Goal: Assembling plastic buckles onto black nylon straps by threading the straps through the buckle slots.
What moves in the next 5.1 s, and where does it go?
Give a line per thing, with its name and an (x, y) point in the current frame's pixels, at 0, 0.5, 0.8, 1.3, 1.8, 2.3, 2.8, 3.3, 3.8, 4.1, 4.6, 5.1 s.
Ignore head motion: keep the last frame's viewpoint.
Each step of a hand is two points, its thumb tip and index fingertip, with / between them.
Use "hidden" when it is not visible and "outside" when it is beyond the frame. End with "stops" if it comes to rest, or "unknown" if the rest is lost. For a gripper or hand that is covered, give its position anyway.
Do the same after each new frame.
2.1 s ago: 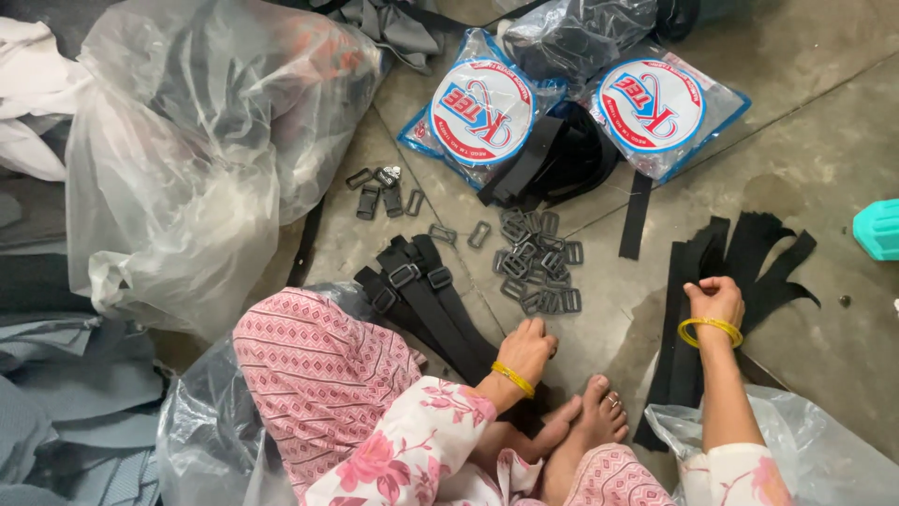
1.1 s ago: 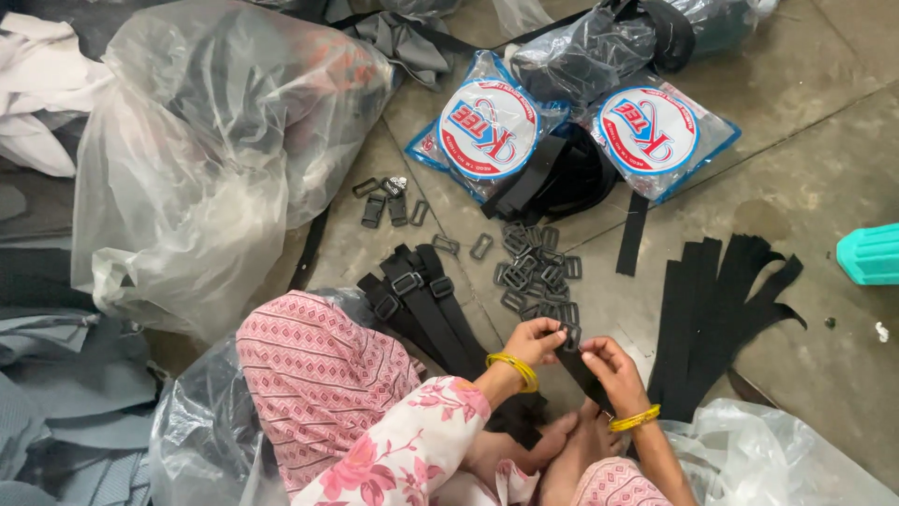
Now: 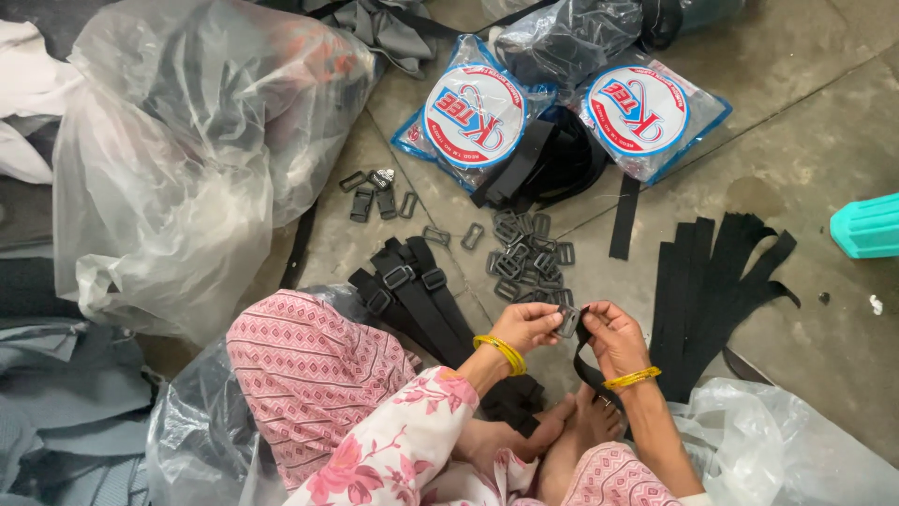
black nylon strap: (586, 365) (576, 359) (567, 357) (570, 350) (555, 342) (456, 343) (467, 357) hidden hidden hidden hidden hidden
black plastic slider buckle: (567, 322) (554, 327) (556, 331) (561, 327) (540, 324) (408, 289) (400, 288) (392, 288) stops
black nylon strap: hidden hidden hidden hidden hidden hidden (667, 312) (657, 307) (599, 329) (600, 325) (606, 327) (595, 336)
black plastic slider buckle: hidden hidden hidden hidden hidden hidden hidden hidden hidden hidden (502, 260) (552, 275)
left hand: (556, 316)/(562, 313) (551, 319)/(553, 318) (558, 326)/(559, 325) (553, 329)/(563, 325) (529, 315)/(526, 295) (374, 263)/(380, 256) (439, 273)/(442, 257) (501, 278)/(507, 269) (500, 276)/(502, 270) (499, 275)/(501, 269) (497, 283)/(501, 267) (547, 273)/(548, 265)
right hand: (591, 317)/(591, 308) (570, 325)/(568, 302) (563, 340)/(560, 332) (571, 325)/(584, 318) (530, 342)/(537, 311) (497, 382)/(492, 343) (646, 284)/(659, 275) (650, 295)/(665, 289) (593, 301)/(597, 289) (588, 284)/(593, 274) (614, 278)/(612, 260) (594, 287)/(594, 273)

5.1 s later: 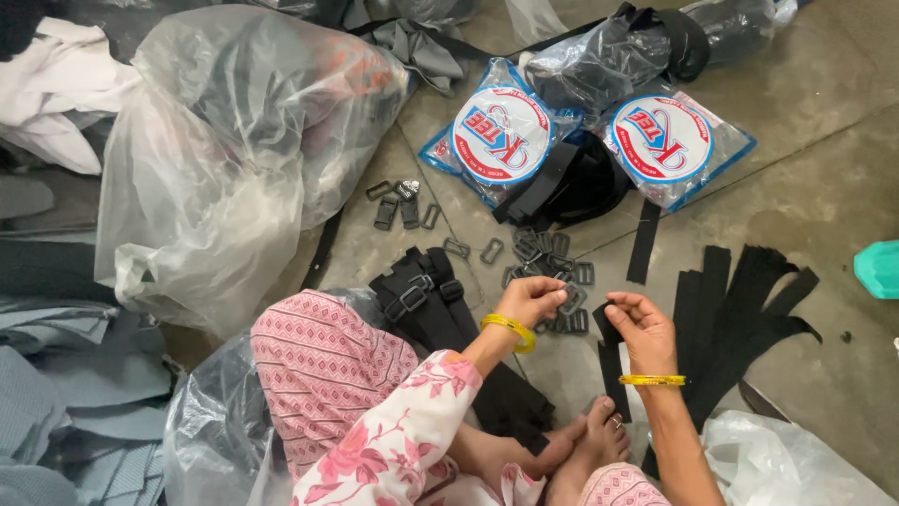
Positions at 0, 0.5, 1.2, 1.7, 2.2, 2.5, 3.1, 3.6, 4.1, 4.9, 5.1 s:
black nylon strap: (610, 358) (582, 363) (575, 365) (577, 370) (585, 366) (588, 366) (578, 349) (552, 321) (469, 353) hidden hidden
black plastic slider buckle: (569, 297) (585, 312) (577, 323) (576, 326) (578, 327) (584, 329) (572, 333) (555, 326) (428, 299) (416, 312) hidden
black nylon strap: hidden hidden hidden hidden hidden hidden hidden hidden (700, 342) (689, 326) (685, 319)
left hand: (564, 293)/(565, 286) (577, 304)/(582, 303) (574, 311)/(576, 313) (577, 320)/(578, 322) (572, 331)/(572, 325) (574, 332)/(578, 325) (564, 322)/(557, 304) (513, 270)/(515, 265) (404, 262)/(405, 252) (525, 293)/(530, 285) (528, 294)/(533, 282)
right hand: (610, 310)/(611, 297) (601, 314)/(606, 307) (591, 326)/(596, 321) (582, 337)/(582, 326) (578, 337)/(582, 329) (589, 328)/(601, 325) (555, 345)/(566, 316) (551, 347)/(579, 299) (518, 402)/(517, 387) (672, 342)/(697, 331) (672, 341)/(691, 328)

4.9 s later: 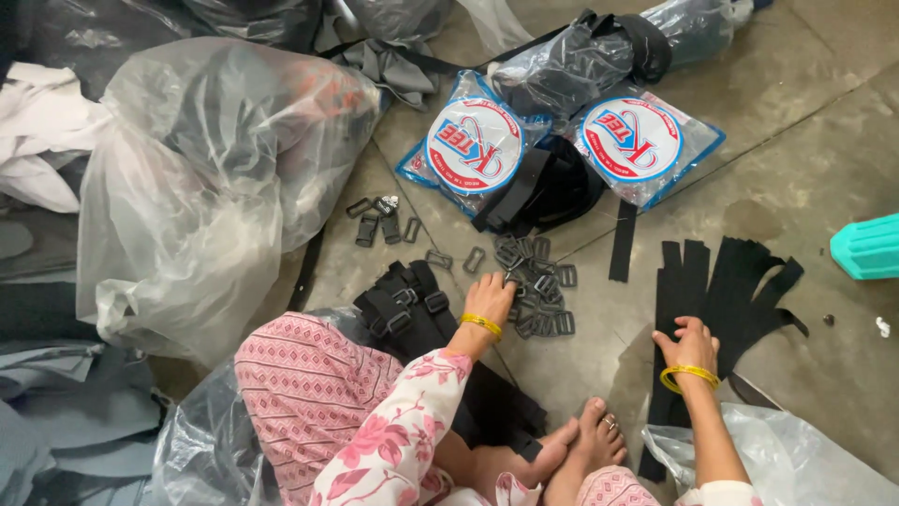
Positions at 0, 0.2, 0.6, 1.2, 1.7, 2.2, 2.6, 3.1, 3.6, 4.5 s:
black nylon strap: (669, 316) (665, 310) (663, 314) (662, 323) (641, 331) (616, 298) (589, 311) (574, 361) (564, 375) (554, 382)
black plastic slider buckle: hidden hidden hidden hidden hidden (511, 289) (553, 298) (568, 302) (573, 311) (561, 331)
black nylon strap: hidden hidden hidden hidden hidden (636, 313) (635, 361) stops
black plastic rectangular loop: (475, 260) (475, 260) (475, 260) (469, 245) (453, 230) stops
left hand: (505, 295)/(510, 287) (507, 296)/(511, 284) (440, 242)/(428, 224) (464, 262)/(469, 256) (487, 282)/(496, 275) (503, 301)/(507, 292) (548, 299)/(550, 292) (556, 296)/(562, 293) (561, 301)/(570, 300) (563, 313)/(565, 317)
right hand: (655, 334)/(678, 321) (655, 333)/(673, 318) (654, 332)/(681, 316) (665, 324)/(680, 315) (632, 346)/(640, 341) (612, 308)/(624, 298) (586, 311)/(585, 294) (594, 311)/(591, 307) (593, 314)/(594, 308) (565, 341)/(565, 329)

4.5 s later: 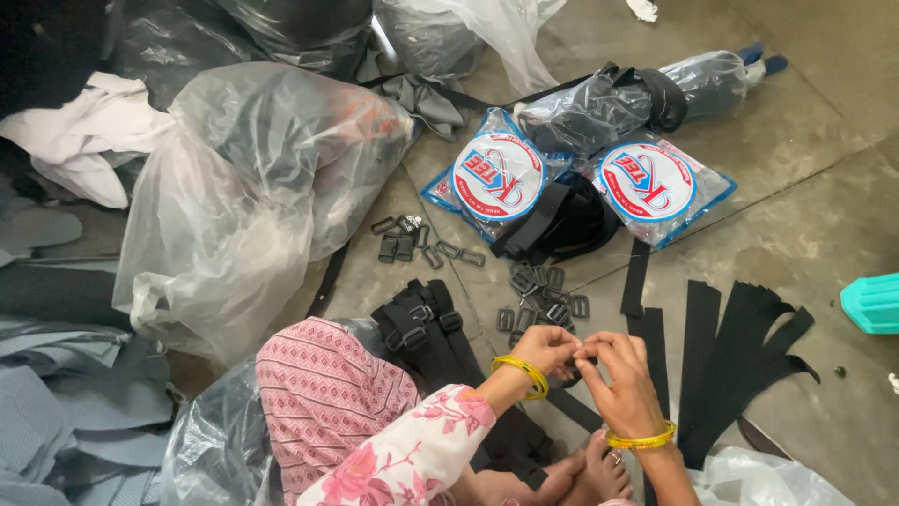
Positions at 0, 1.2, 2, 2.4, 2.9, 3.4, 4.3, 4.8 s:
black nylon strap: (569, 405) (585, 366) (485, 380) (483, 397) hidden hidden hidden hidden
black plastic slider buckle: (576, 357) (578, 355) (457, 328) hidden hidden hidden hidden hidden
black nylon strap: hidden hidden hidden hidden (657, 360) (659, 343) (632, 354) (602, 391)
black plastic slider buckle: hidden hidden hidden (512, 312) hidden hidden (502, 331) (565, 336)
black nylon strap: hidden hidden hidden hidden hidden hidden (654, 301) (666, 360)
left hand: (577, 343)/(579, 347) (571, 348)/(563, 325) (426, 294)/(430, 284) (457, 296)/(462, 276) (508, 324)/(509, 311) (497, 329)/(499, 318) (500, 334)/(499, 323) (560, 326)/(562, 326)
right hand: (582, 364)/(582, 353) (561, 366)/(576, 336) (514, 429)/(512, 398) (617, 348)/(623, 338) (647, 355)/(670, 349) (651, 361)/(663, 358) (635, 330)/(644, 313) (607, 345)/(606, 334)

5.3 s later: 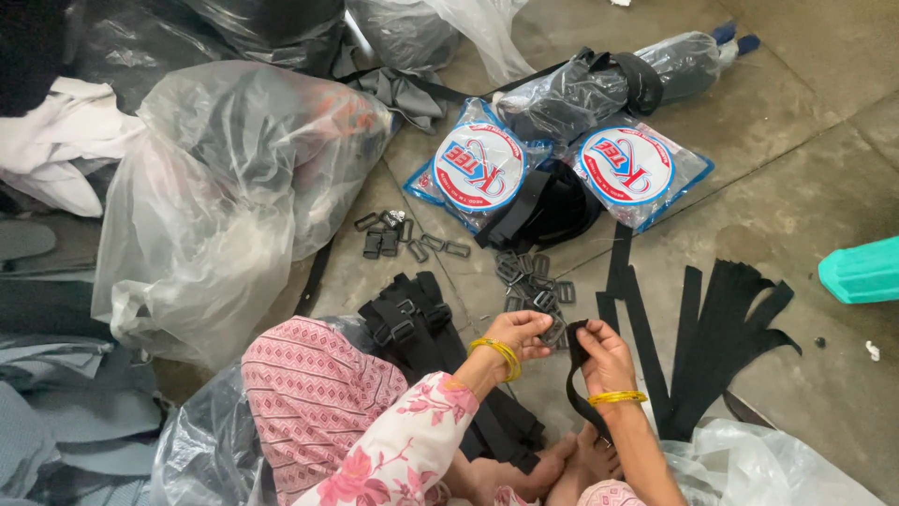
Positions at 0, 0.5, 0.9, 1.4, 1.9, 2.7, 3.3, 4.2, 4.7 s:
black nylon strap: (576, 379) (557, 382) (546, 359) (561, 357) (553, 361) (481, 362) (468, 383) hidden hidden
black plastic slider buckle: (553, 330) (544, 347) (537, 339) (558, 327) (547, 334) (445, 302) (408, 304) hidden hidden
black nylon strap: (608, 312) (608, 312) (608, 312) (608, 312) (608, 312) (608, 312) (608, 312) (608, 312) (604, 334)
black nylon strap: (645, 344) (645, 344) (645, 344) (645, 344) (645, 344) (645, 344) (645, 344) (622, 303) (631, 343)
left hand: (546, 319)/(549, 322) (543, 333)/(545, 337) (538, 326)/(537, 329) (550, 329)/(551, 328) (543, 336)/(546, 325) (427, 282)/(434, 277) (526, 317)/(519, 306) (415, 257)/(414, 252) (447, 263)/(451, 252)
right hand: (579, 334)/(582, 327) (554, 347)/(553, 342) (547, 343)/(547, 334) (562, 334)/(571, 327) (551, 342)/(561, 333) (502, 387)/(511, 362) (613, 328)/(634, 318) (601, 334)/(623, 323) (601, 336)/(612, 333)

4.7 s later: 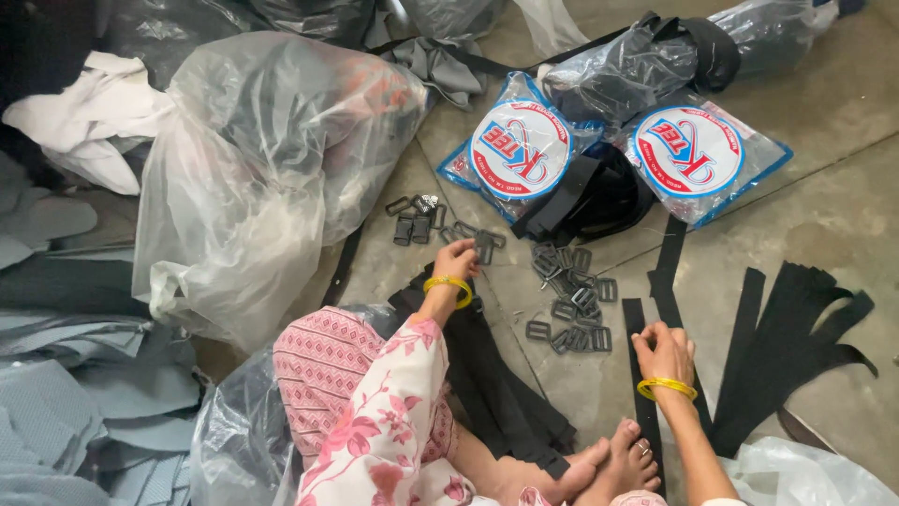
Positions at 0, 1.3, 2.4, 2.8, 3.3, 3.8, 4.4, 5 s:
black nylon strap: (642, 387) outside outside outside outside outside outside outside
black plastic slider buckle: (482, 249) (583, 329) (580, 345) (584, 354) (587, 347) (595, 356) (595, 345) (590, 351)
left hand: (474, 251)/(478, 240) (578, 317)/(581, 319) (576, 332)/(578, 334) (584, 338)/(585, 343) (588, 346)/(586, 346) (588, 349)/(597, 344) (581, 345)/(592, 341) (579, 345)/(579, 321)
right hand: (634, 338)/(648, 335) (595, 346)/(597, 325) (595, 354)/(597, 342) (602, 353)/(609, 342) (592, 356)/(596, 348) (604, 350)/(612, 351) (597, 355)/(608, 355) (567, 371)/(589, 336)

